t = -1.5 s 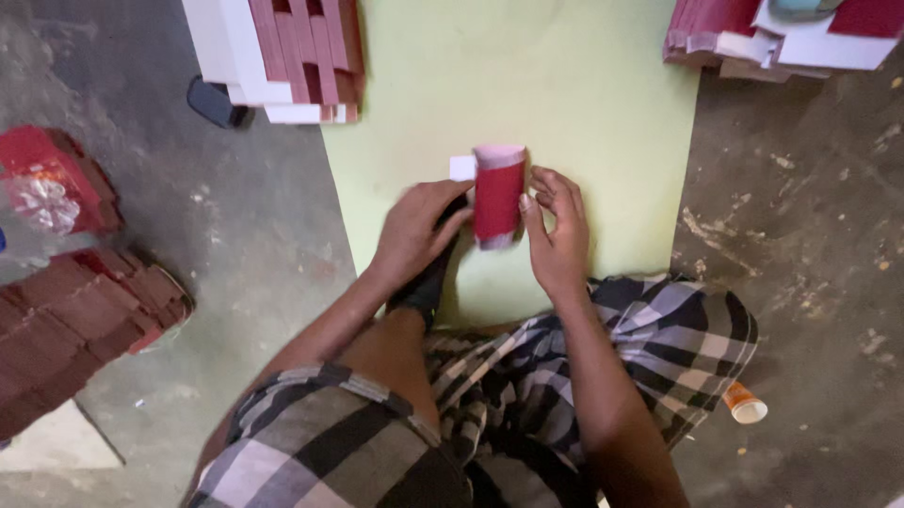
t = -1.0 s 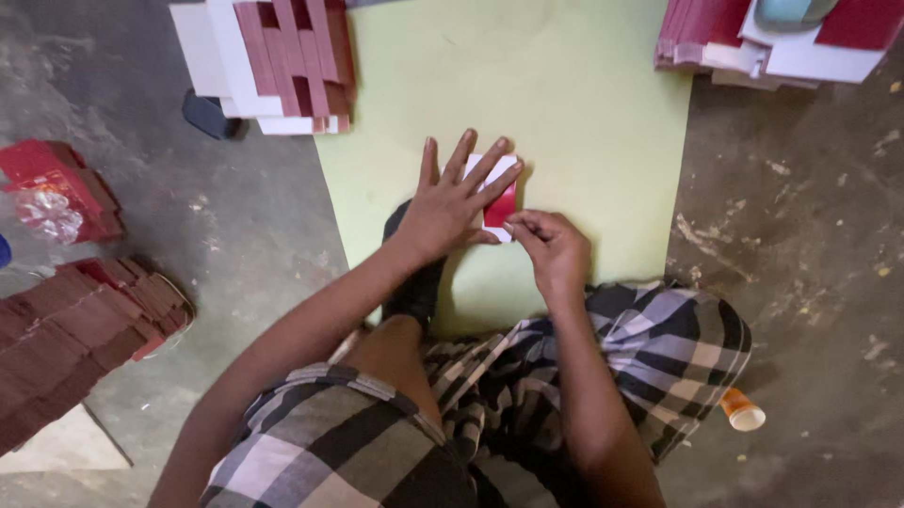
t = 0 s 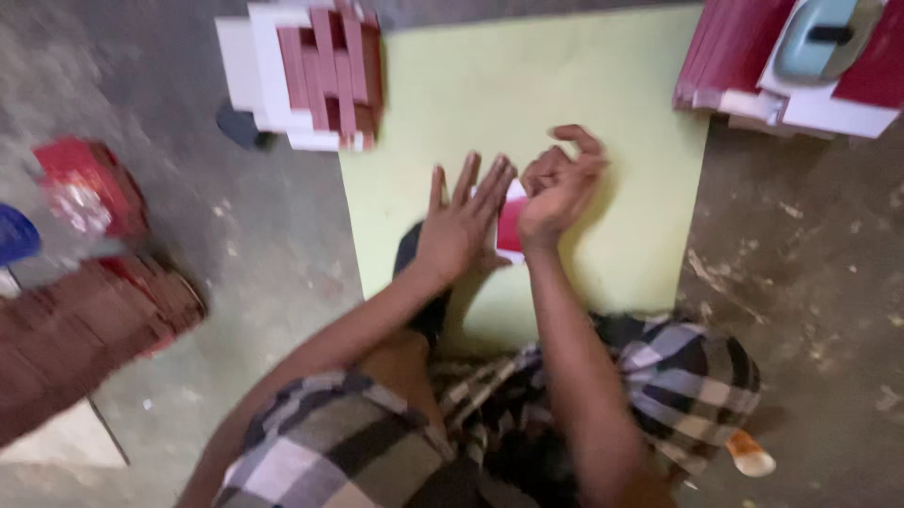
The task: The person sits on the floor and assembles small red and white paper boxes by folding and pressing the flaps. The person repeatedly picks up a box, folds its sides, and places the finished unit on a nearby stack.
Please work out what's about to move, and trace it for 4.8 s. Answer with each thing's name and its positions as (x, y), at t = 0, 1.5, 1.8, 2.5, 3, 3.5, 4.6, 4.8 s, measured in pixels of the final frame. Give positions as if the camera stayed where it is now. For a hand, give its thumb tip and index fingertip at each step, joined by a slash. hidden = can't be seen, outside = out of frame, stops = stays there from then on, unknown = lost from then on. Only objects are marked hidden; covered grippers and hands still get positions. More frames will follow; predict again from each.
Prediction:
red and white paper box blanks: (508, 223) hidden hidden (650, 55) (710, 9) (749, 49) (752, 44) (756, 31)
left hand: (504, 265)/(508, 165) (519, 224)/(546, 185) (542, 228)/(578, 184) (604, 56)/(611, 25) outside (747, 18)/outside outside outside
right hand: (576, 169)/(552, 144) (551, 243)/(558, 227) (564, 245)/(575, 237) (788, 130)/(866, 63) (785, 102)/(854, 56) (802, 121)/outside (569, 272)/(585, 256) (522, 282)/(527, 261)

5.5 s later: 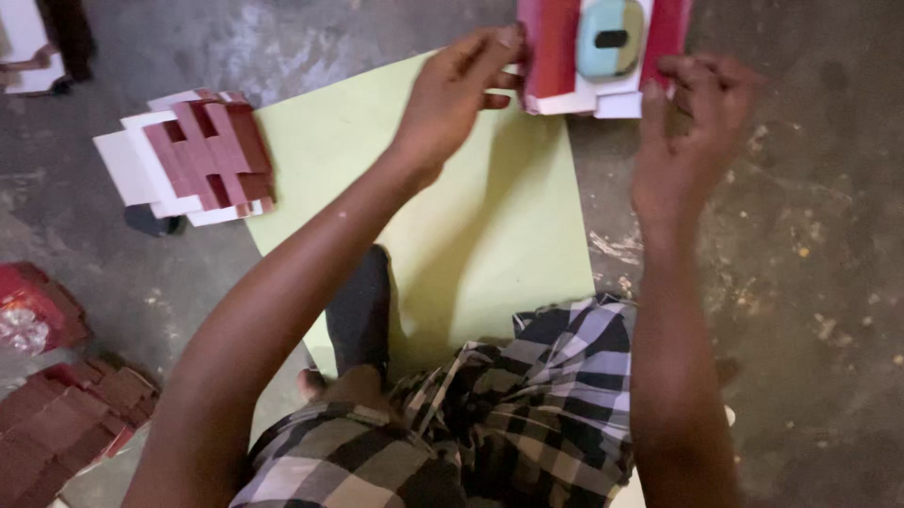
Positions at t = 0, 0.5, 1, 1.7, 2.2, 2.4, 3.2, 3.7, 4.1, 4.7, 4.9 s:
red and white paper box blanks: (184, 158) (184, 158) (184, 158) (189, 166) (122, 196) (263, 278) (414, 291) (408, 255) (412, 247) (412, 241) (399, 255)
left hand: (511, 36)/(530, 36) (492, 48)/(513, 51) (309, 157)/(320, 144) (183, 124)/(186, 135) (106, 187)/(130, 191) (256, 242)/(279, 239) (416, 256)/(418, 236) (413, 235)/(393, 185) (395, 234)/(359, 202) (417, 266)/(438, 231) (419, 282)/(426, 255)
right hand: (661, 94)/(668, 77) (641, 121)/(647, 116) (443, 264)/(444, 256) (416, 269)/(417, 262) (388, 292)/(394, 276) (373, 303)/(380, 268) (432, 262)/(438, 238) (454, 235)/(453, 218) (451, 232)/(447, 219) (460, 261)/(472, 259) (448, 261)/(458, 261)

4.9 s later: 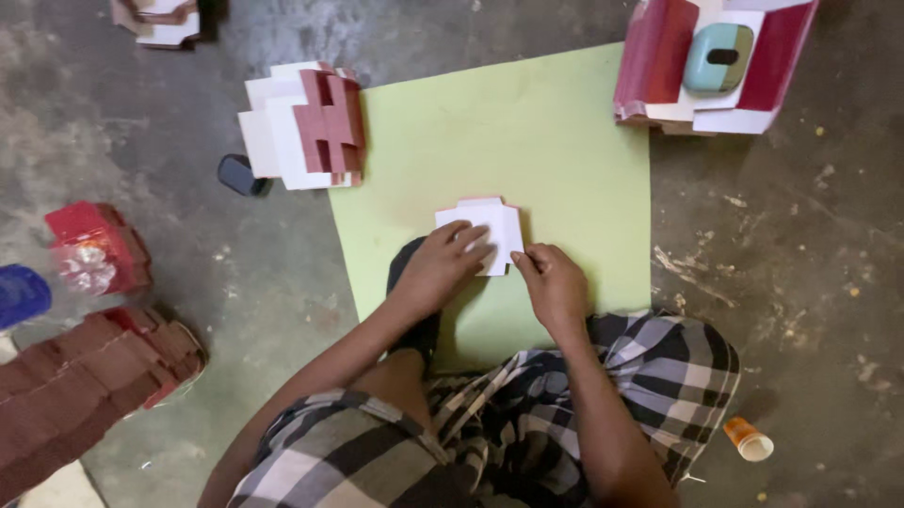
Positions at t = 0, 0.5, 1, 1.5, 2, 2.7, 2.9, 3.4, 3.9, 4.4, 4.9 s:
red and white paper box blanks: (482, 236) (470, 225) (464, 229) (457, 228) (444, 241) (451, 234) (450, 237) (461, 230) (457, 239) (454, 231) (462, 232)
left hand: (479, 267)/(492, 242) (456, 224)/(472, 230) (479, 234)/(489, 225) (478, 241)/(481, 244) (465, 256)/(466, 254) (464, 254)/(468, 238) stops
right hand: (513, 252)/(520, 254) (492, 261)/(486, 251) (502, 257)/(506, 256) (481, 276)/(483, 260) (511, 320)/(503, 312) (494, 254)/(508, 229) (495, 248)/(511, 223) (498, 244)/(506, 226) (500, 237)/(510, 215) (489, 247)/(502, 219) (496, 238)/(506, 221)

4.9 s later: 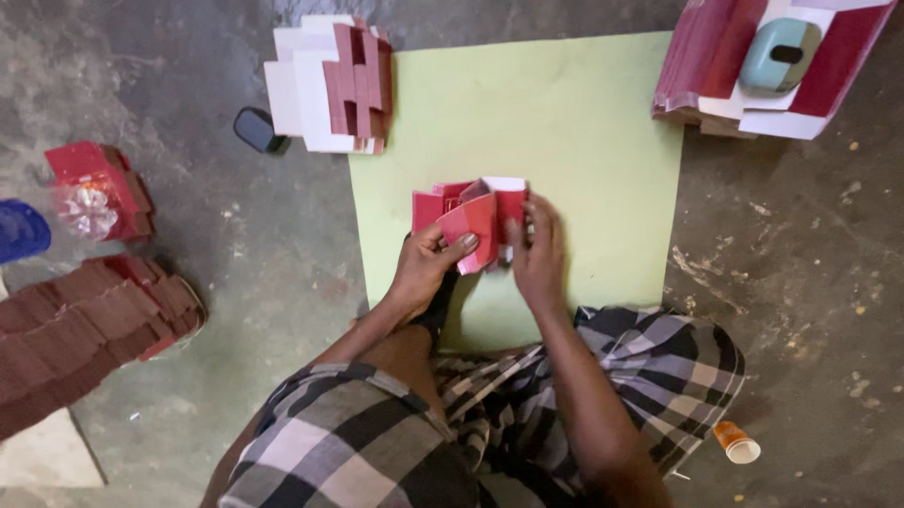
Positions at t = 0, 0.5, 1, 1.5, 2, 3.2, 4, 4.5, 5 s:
left hand: (471, 243)/(476, 231) (471, 239)/(476, 223) (471, 242)/(476, 227) (471, 239)/(477, 226) (475, 243)/(482, 233) (467, 245)/(463, 253) (472, 243)/(466, 251) stops

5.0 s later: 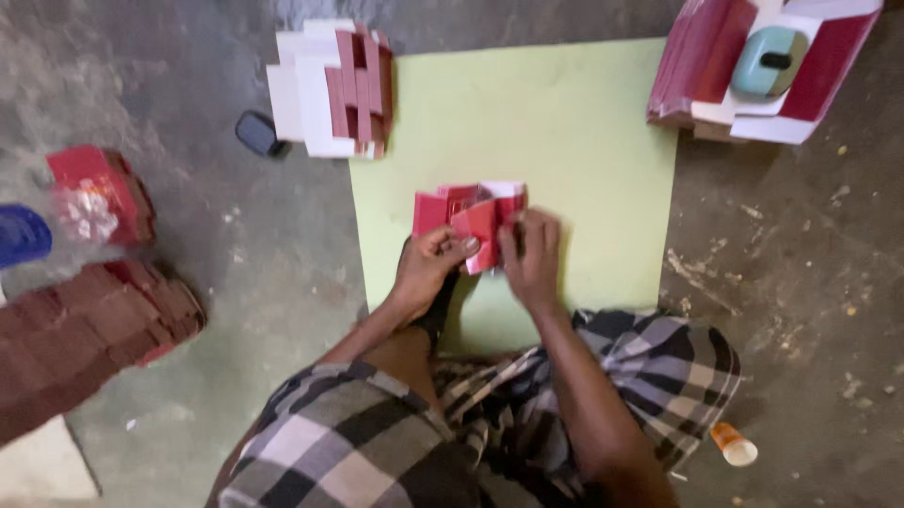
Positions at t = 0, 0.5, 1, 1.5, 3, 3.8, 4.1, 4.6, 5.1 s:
left hand: (474, 250)/(468, 260) (471, 253)/(470, 258) (474, 249)/(469, 258) (470, 252)/(472, 255) (461, 240)/(464, 234) (463, 261)/(463, 263) (460, 255)/(464, 254) (458, 252)/(462, 249) (459, 249)/(464, 245)
right hand: (500, 241)/(510, 227) (502, 241)/(508, 228) (500, 241)/(509, 227) (489, 247)/(507, 226) (515, 305)/(508, 304) (487, 249)/(528, 202) (490, 246)/(540, 204) (494, 234)/(547, 194) (482, 239)/(547, 191)

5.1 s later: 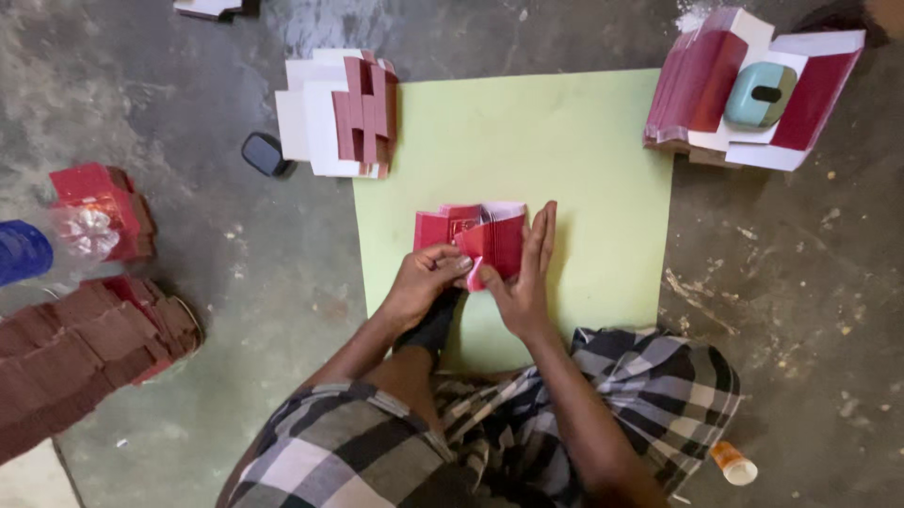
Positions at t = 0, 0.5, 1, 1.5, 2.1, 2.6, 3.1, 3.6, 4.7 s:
red and white paper box blanks: (470, 241) (471, 229) (473, 237) (475, 245) (475, 244) (482, 235) (497, 244) (496, 249) (491, 238)
left hand: (464, 256)/(468, 252) (465, 256)/(468, 256) (466, 254)/(469, 255) (467, 259)/(469, 259) (469, 252)/(474, 249) (511, 257)/(536, 205) (481, 257)/(490, 260) (479, 265)/(490, 260) (469, 264)/(479, 258)
right hand: (487, 246)/(552, 201) (493, 243)/(550, 201) (496, 240)/(550, 197) (488, 245)/(548, 199) (495, 244)/(549, 194) (515, 263)/(522, 243) (485, 298)/(489, 277) (513, 287)/(498, 284) (502, 250)/(548, 208)

